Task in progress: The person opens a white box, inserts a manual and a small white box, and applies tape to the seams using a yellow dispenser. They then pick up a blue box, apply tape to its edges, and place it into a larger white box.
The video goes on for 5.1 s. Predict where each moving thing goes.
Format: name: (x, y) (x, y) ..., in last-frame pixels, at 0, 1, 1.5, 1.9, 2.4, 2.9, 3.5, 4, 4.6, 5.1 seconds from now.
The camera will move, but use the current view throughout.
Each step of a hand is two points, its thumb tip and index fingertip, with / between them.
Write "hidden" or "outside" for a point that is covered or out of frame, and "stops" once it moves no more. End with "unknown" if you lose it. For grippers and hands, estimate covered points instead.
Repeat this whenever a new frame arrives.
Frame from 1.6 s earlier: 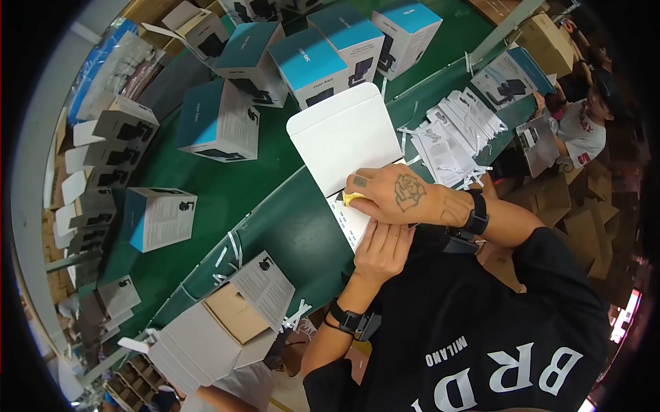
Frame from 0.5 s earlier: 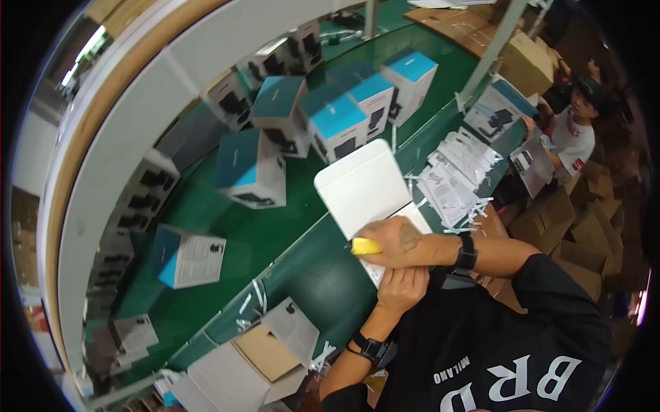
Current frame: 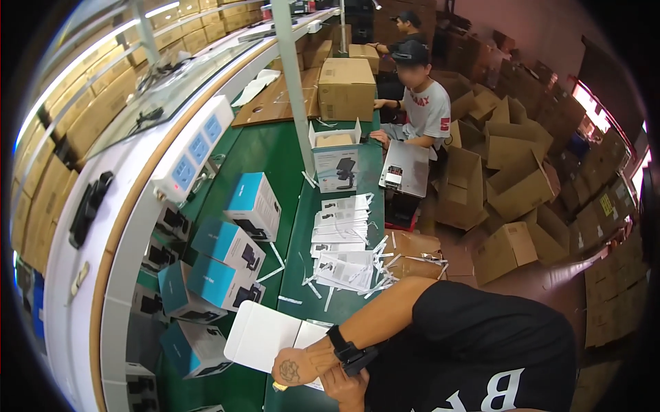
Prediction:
blue and white product box: (294, 345) (311, 351) (311, 370) (314, 371) (316, 372) (316, 373) (312, 376) (313, 378) (315, 380) (313, 384)
yellow utility knife: (279, 386) (379, 283) (312, 321) (354, 339) (352, 344) (349, 347) (347, 348) (345, 349) (348, 371) (314, 300)
left hand: (357, 361)/(341, 357) (345, 361)/(339, 354) (337, 372)/(324, 369) (337, 363)/(318, 357) (337, 366)/(324, 357) (340, 364)/(326, 355) (337, 366)/(324, 355) (336, 365)/(325, 356) (343, 370)/(335, 362) (329, 393)/(323, 373)
right hand: (287, 379)/(276, 372) (370, 294)/(374, 289) (306, 341)/(300, 342) (345, 349)/(341, 341) (348, 354)/(355, 347) (348, 356)/(350, 348) (344, 358)/(344, 350) (343, 353)/(338, 350) (354, 364)/(346, 357) (315, 315)/(310, 301)

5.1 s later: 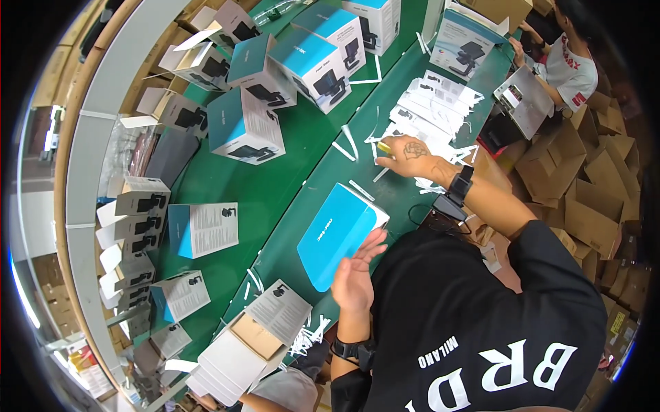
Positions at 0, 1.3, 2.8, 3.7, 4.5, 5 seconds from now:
blue and white product box: (340, 235) (354, 225) (334, 250) (347, 255) (293, 220) (251, 154)
yellow utility knife: (385, 147) (360, 184) stops
left hand: (352, 256)/(358, 228) (349, 279)/(326, 266) (368, 275)/(335, 242) (356, 284)/(320, 244) (304, 229)/(263, 194) (300, 175)/(265, 154)
right hand: (379, 162)/(381, 145) (375, 251)/(361, 236) (374, 267)/(371, 262) (376, 271)/(334, 257) (375, 197)/(354, 171) (473, 60)/(467, 51)

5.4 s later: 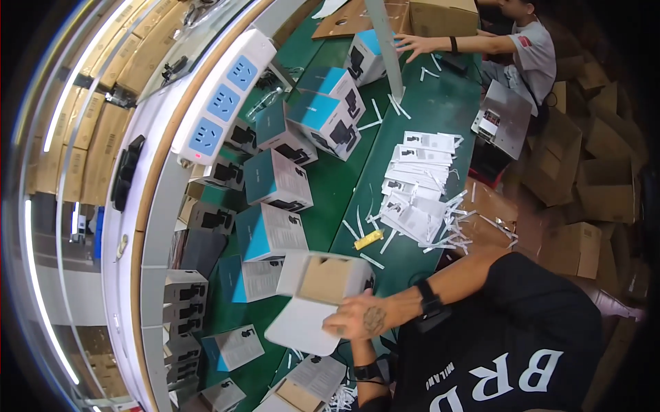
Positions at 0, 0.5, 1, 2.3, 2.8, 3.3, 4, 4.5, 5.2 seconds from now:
blue and white product box: (328, 288) (326, 307) (351, 304) (341, 310) (346, 301) (339, 310) (344, 315) stops
yellow utility knife: (368, 239) (368, 239) (368, 239) (368, 239) (368, 239) (360, 250) (402, 248) (377, 280) (367, 277)
white paper manual: hidden (413, 221) (409, 190) (332, 352) hidden hidden hidden hidden hidden
left hand: (374, 261)/(357, 248) (300, 340)/(305, 331) (305, 327)/(305, 316) (338, 356)/(304, 349) (343, 341)/(310, 334) (372, 320)/(339, 304) (376, 315)/(340, 301) stops
right hand: (346, 327)/(346, 324) (414, 221)/(411, 205) (416, 193)/(411, 183) (352, 367)/(329, 351) (365, 274)/(358, 260) (369, 268)/(368, 265) (379, 266)/(375, 269) (370, 285)/(371, 282) (354, 278)/(351, 273)

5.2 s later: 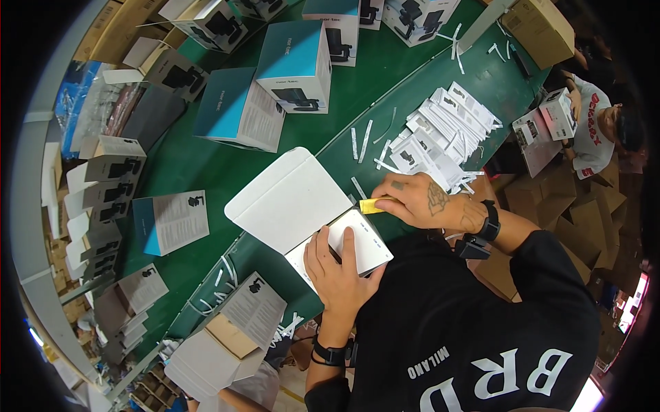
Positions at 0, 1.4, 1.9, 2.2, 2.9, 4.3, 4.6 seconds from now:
blue and white product box: (330, 243) (330, 247) (326, 247) (333, 245) (333, 241) (335, 264) (345, 284)
yellow utility knife: (373, 206) (363, 210) (324, 253) (319, 253) (305, 272) (357, 154) (395, 269)
left hand: (380, 258)/(348, 229) (381, 262)/(346, 242) (378, 266)/(353, 246) (379, 274)/(362, 261) (377, 278)/(368, 273) (371, 272)/(364, 265) (365, 286)/(355, 273)
right hand: (380, 205)/(377, 197) (366, 228)/(366, 211) (333, 252)/(324, 242) (322, 255)/(319, 245) (317, 272)/(314, 258) (350, 168)/(352, 146) (379, 271)/(375, 249)

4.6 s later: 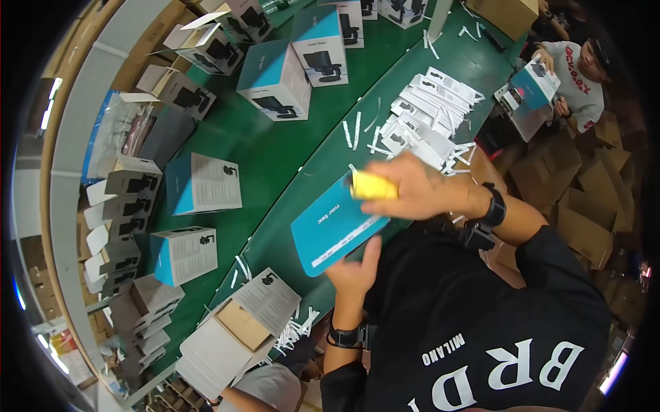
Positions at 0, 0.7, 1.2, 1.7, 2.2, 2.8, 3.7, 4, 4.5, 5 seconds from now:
blue and white product box: (340, 227) (346, 226) (344, 225) (344, 224) (343, 223) (341, 220) (336, 220) (331, 215) (336, 216) (323, 214)
yellow utility knife: (373, 185) (408, 220) (402, 221) (415, 221) (403, 223) (401, 150) stops
left hand: (363, 235)/(351, 223) (375, 236)/(362, 215) (375, 239)/(360, 216) (374, 237)/(356, 215) (377, 239)/(355, 217) (350, 262)/(330, 229) (341, 259)/(294, 241) (339, 248)/(283, 235) (317, 269)/(302, 256) (367, 247)/(350, 219)
right hand: (365, 200)/(360, 185) (410, 229)/(410, 229) (403, 231)/(407, 231) (412, 225)/(399, 211) (398, 228)/(392, 219) (397, 158)/(398, 144) (370, 238)/(349, 210) (349, 217)/(341, 147) (362, 236)/(357, 155) (345, 215)/(333, 166)

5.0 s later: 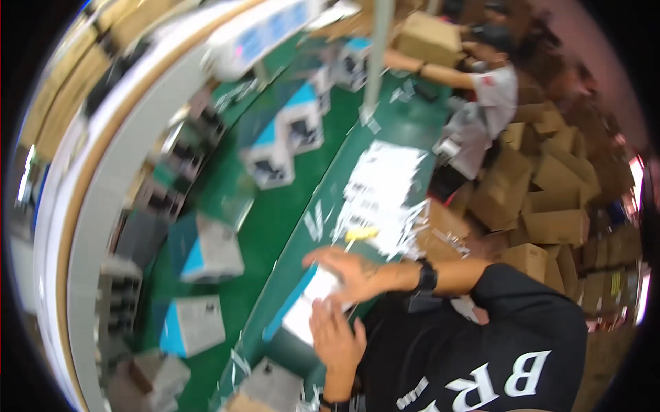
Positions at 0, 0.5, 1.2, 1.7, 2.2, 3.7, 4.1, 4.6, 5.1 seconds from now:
blue and white product box: (309, 304) (320, 305) (316, 307) (315, 304) (315, 303) (320, 297) (324, 291) (333, 292) (335, 293)
left hand: (354, 322)/(333, 303) (361, 330)/(340, 310) (336, 345)/(311, 335) (332, 340)/(304, 328) (335, 335)/(300, 328) (349, 319)/(314, 290) (355, 315)/(315, 293) (349, 311)/(303, 278) (339, 323)/(316, 275)
right hand: (329, 301)/(310, 263) (360, 320)/(328, 303) (356, 310)/(328, 301) (356, 312)/(333, 305) (350, 315)/(333, 311) (350, 319)/(323, 293) (347, 318)/(319, 292) (354, 304)/(314, 287) (367, 281)/(324, 279)

